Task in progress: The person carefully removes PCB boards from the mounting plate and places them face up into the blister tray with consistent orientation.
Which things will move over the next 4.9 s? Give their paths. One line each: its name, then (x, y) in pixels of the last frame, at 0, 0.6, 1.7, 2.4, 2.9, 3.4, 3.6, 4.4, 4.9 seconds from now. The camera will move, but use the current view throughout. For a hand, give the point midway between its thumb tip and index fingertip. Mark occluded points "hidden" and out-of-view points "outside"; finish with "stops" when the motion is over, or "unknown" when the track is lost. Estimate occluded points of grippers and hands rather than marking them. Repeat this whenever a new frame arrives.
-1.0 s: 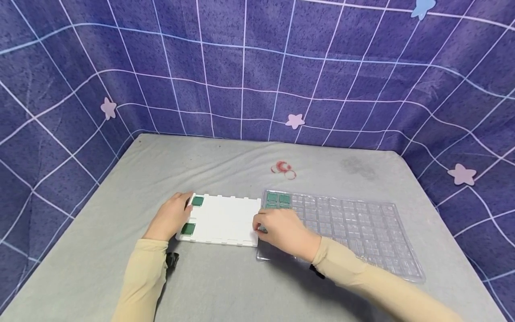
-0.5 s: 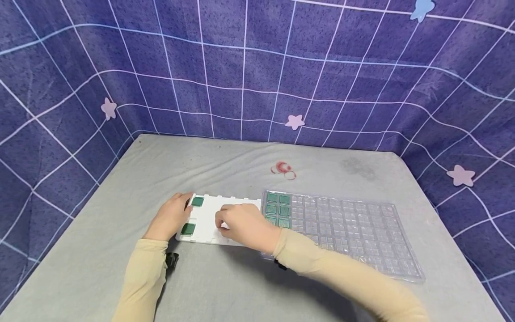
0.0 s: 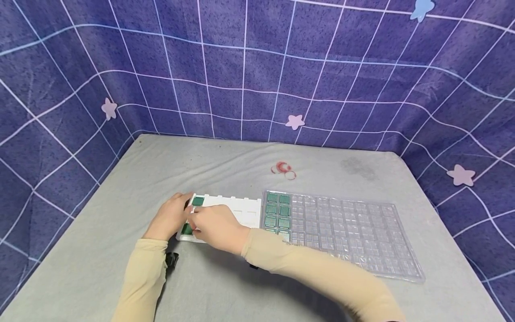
small green square PCB: (187, 230) (186, 229) (186, 230) (204, 231) (230, 234) (258, 243) (265, 247) stops
right hand: (191, 232) (185, 234) (187, 235) (206, 236) (230, 239) (257, 247) (263, 250) stops

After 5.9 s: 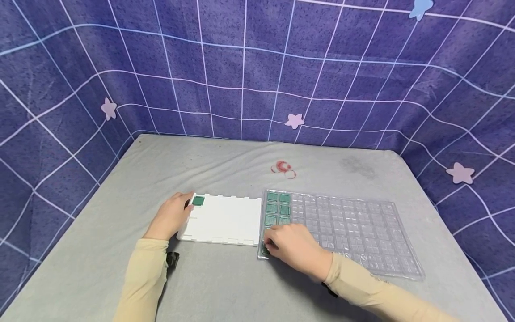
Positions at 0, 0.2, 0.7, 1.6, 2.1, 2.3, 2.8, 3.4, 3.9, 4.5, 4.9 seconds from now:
small green square PCB: (198, 200) (198, 200) (198, 200) (198, 200) (196, 200) (196, 200) (196, 200) (199, 200) (203, 201) (212, 204) (220, 210)
right hand: (264, 245) (260, 240) (242, 220) (201, 200) (195, 204) (195, 205) (194, 205) (199, 203) (203, 203) (210, 207) (219, 214)

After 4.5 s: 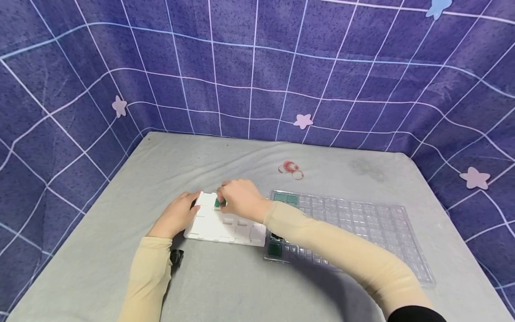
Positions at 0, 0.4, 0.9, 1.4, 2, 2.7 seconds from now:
small green square PCB: (219, 203) (227, 210) (249, 221) (280, 235) (288, 251) hidden
right hand: (217, 206) (226, 214) (249, 224) (272, 239) (286, 254) unknown

